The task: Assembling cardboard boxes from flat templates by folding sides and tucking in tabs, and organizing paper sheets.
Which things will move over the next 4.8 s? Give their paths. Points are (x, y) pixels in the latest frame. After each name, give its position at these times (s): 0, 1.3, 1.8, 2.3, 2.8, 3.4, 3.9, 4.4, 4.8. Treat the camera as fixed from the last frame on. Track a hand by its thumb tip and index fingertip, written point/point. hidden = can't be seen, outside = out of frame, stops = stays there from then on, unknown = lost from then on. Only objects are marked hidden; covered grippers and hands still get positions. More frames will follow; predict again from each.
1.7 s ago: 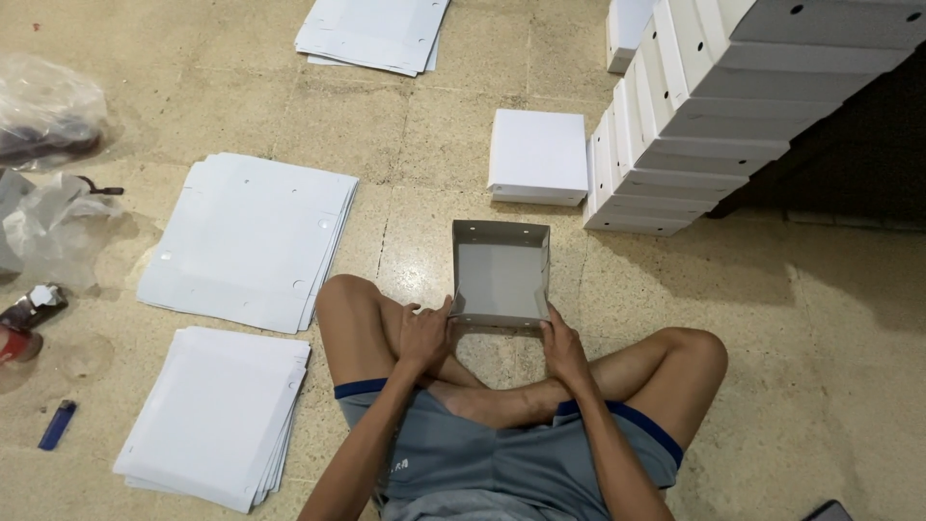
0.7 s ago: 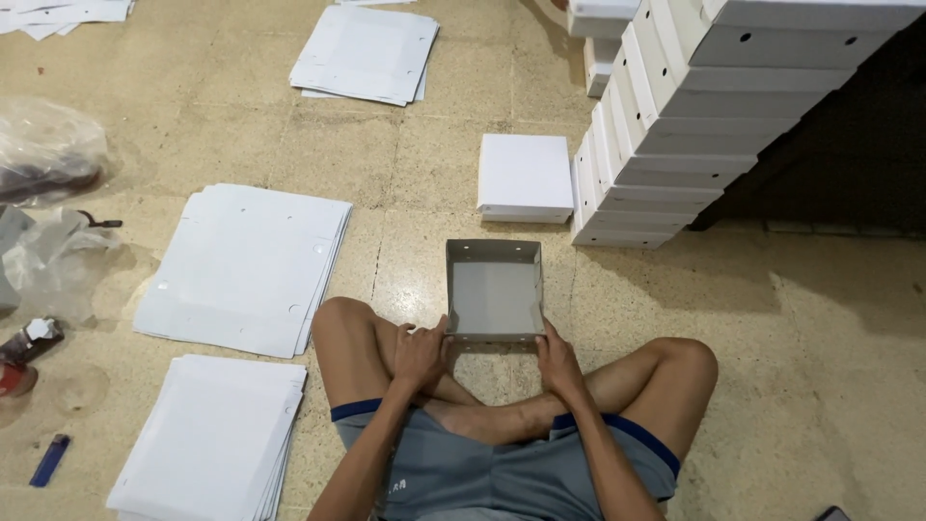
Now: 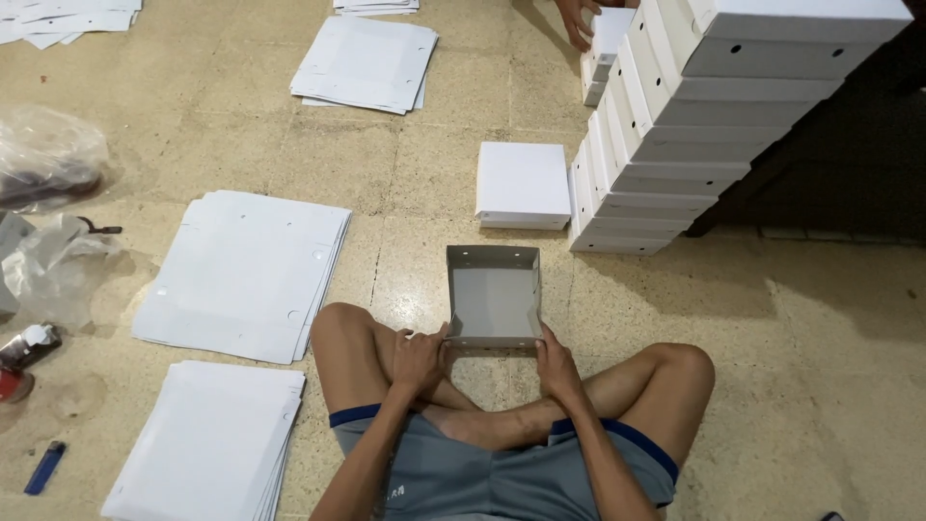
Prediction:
open cardboard box base with grey interior: (493, 297) (479, 297) (484, 307) (504, 327) stops
left hand: (442, 344)/(445, 326) (439, 327)/(407, 309) (437, 338)/(429, 312) (444, 329)/(435, 318) (376, 371)/(371, 345) outside outside outside outside
right hand: (541, 343)/(541, 323) (492, 387)/(495, 374) (519, 363)/(512, 360) (503, 369)/(498, 379) (495, 386)/(495, 383) (396, 408)/(395, 400) (247, 466)/(248, 444) (245, 474)/(265, 427) (244, 476)/(260, 406)

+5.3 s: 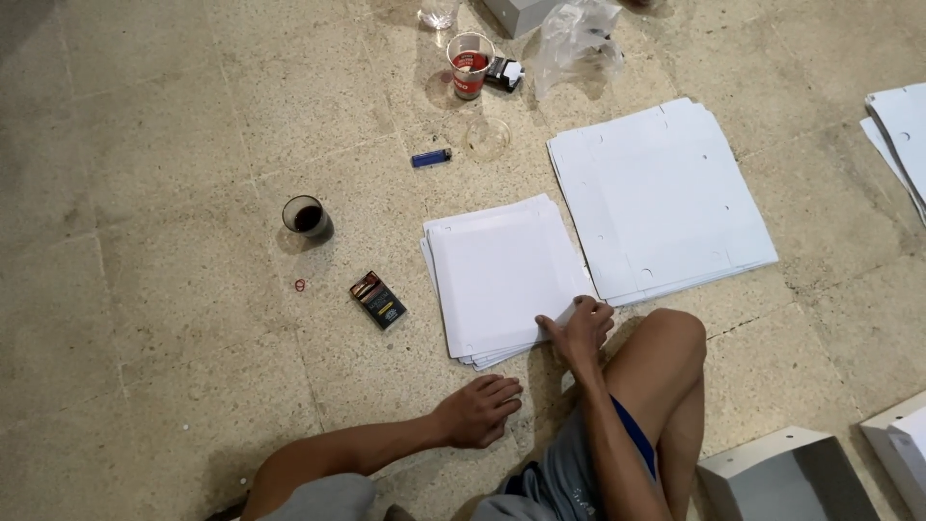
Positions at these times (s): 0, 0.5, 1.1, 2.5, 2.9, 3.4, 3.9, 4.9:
open cardboard box base with grey interior: (787, 480) (787, 480) (787, 480) (787, 480) (787, 480) (787, 480) (802, 479) (837, 475)
white and grey cardboard lid template: (508, 276) (508, 276) (506, 274) (508, 272) (530, 271) (639, 355) outside outside
left hand: (502, 424)/(516, 401) (502, 422)/(516, 399) (501, 419)/(516, 397) (504, 416)/(518, 395) (508, 416)/(522, 398) (510, 421)/(529, 391) (542, 405)/(561, 391) (758, 452)/(768, 437)
right hand: (541, 319)/(579, 302) (540, 318)/(583, 311) (541, 315)/(586, 306) (573, 308)/(576, 296) (595, 311)/(591, 300) (727, 430)/(710, 399) outside outside

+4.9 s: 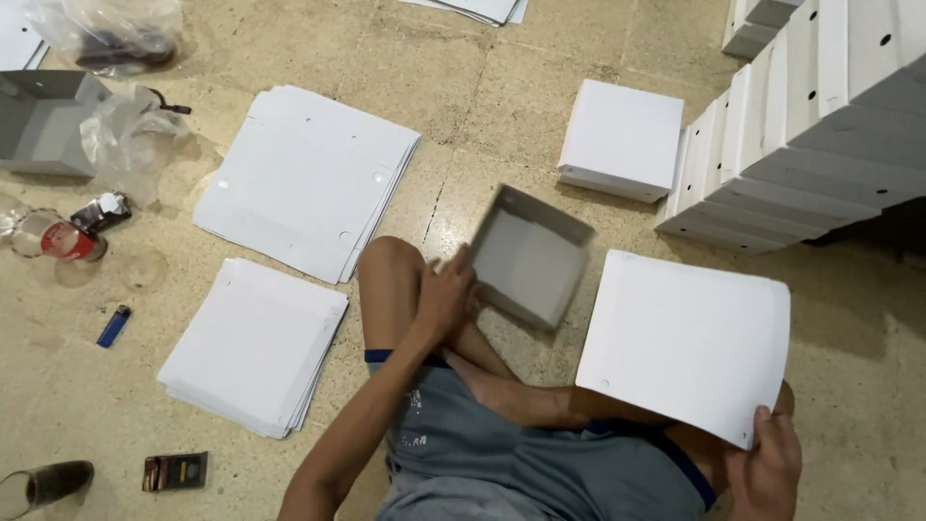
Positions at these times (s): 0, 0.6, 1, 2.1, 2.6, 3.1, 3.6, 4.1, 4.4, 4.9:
open cardboard box base with grey interior: (530, 256) (462, 209) (472, 181) stops
white and grey cardboard lid template: (686, 343) (667, 306) (578, 287) (575, 288) (596, 267) (576, 262) (566, 258) (557, 262) stops
left hand: (477, 297)/(473, 282) (420, 263)/(413, 245) (423, 248)/(418, 230) (520, 307)/(511, 287) (537, 304)/(529, 284) (518, 287)/(522, 280) (554, 321)/(554, 294) (582, 346)/(585, 331) stops
right hand: (760, 411)/(755, 379) (705, 349)/(719, 348) (541, 293)/(530, 310) (631, 307)/(641, 305) (603, 315)/(605, 320) (624, 319)/(644, 327) (606, 313)/(610, 330) (598, 323)/(607, 340) (599, 324)/(596, 333) (600, 324)/(598, 332)

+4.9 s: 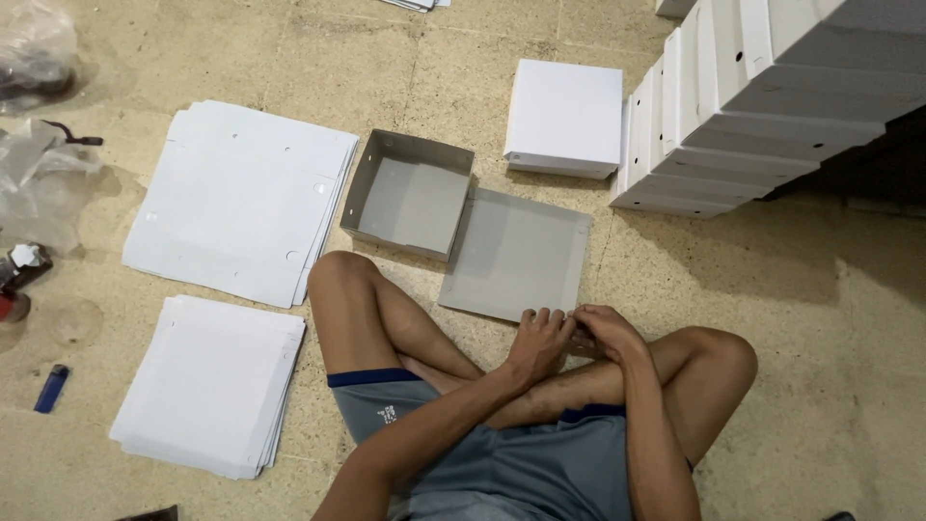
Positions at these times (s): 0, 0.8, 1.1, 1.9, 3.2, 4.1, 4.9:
right hand: (572, 314)/(570, 322) (570, 323)/(561, 331) (566, 324)/(558, 331) (568, 320)/(559, 331) (562, 320)/(555, 331) (556, 309)/(556, 319) (554, 310)/(560, 304)

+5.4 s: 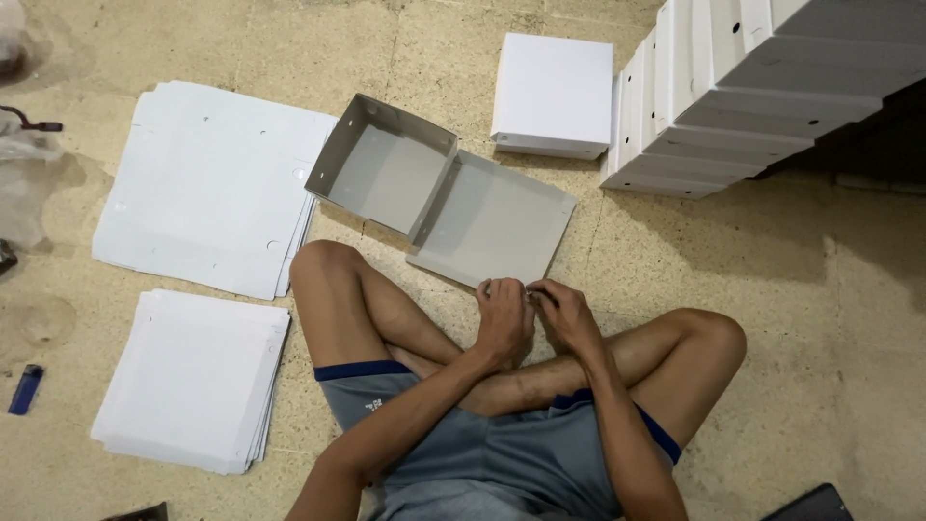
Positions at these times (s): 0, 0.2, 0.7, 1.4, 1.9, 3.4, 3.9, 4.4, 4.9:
white and grey cardboard lid template: (492, 224) (492, 224) (496, 222) (499, 221) (497, 219) (497, 211) (493, 223) (489, 238) (489, 246)
left hand: (526, 299)/(524, 299) (525, 300)/(523, 298) (523, 296)/(520, 297) (531, 299)/(522, 296) (529, 293)/(522, 296) (523, 288)/(525, 283) (527, 302)/(532, 295) (525, 319)/(534, 309) (510, 312)/(514, 293)
right hand: (540, 295)/(526, 287) (541, 294)/(526, 288) (532, 298)/(527, 291) (541, 295)/(541, 289) (537, 293)/(534, 295) (531, 284)/(529, 283) (537, 290)/(536, 295) (538, 300)/(539, 311) (532, 306)/(544, 323)

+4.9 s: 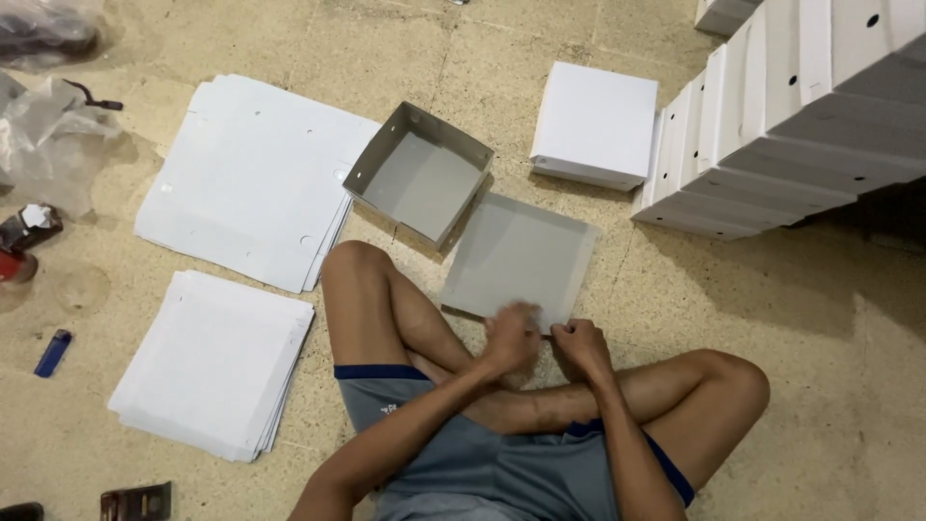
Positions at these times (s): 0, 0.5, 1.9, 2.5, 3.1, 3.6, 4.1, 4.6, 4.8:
white and grey cardboard lid template: (519, 263) (526, 266) (526, 272) (526, 268) (520, 271) (523, 270) (530, 278) (548, 260) (551, 263)
left hand: (533, 331)/(538, 313) (458, 292)/(454, 288) (459, 295)/(455, 294) (459, 294)/(456, 294) (458, 295)/(454, 296) (459, 295)/(453, 296) (467, 288)/(458, 284) (580, 244)/(584, 237) (617, 224)/(625, 208)
right hand: (555, 328)/(565, 347) (561, 330)/(569, 345) (560, 331)/(572, 344) (559, 329)/(566, 338) (560, 326)/(565, 334) (560, 332)/(566, 339) (578, 326)/(588, 340) (623, 235)/(623, 236) (624, 241)/(620, 241)

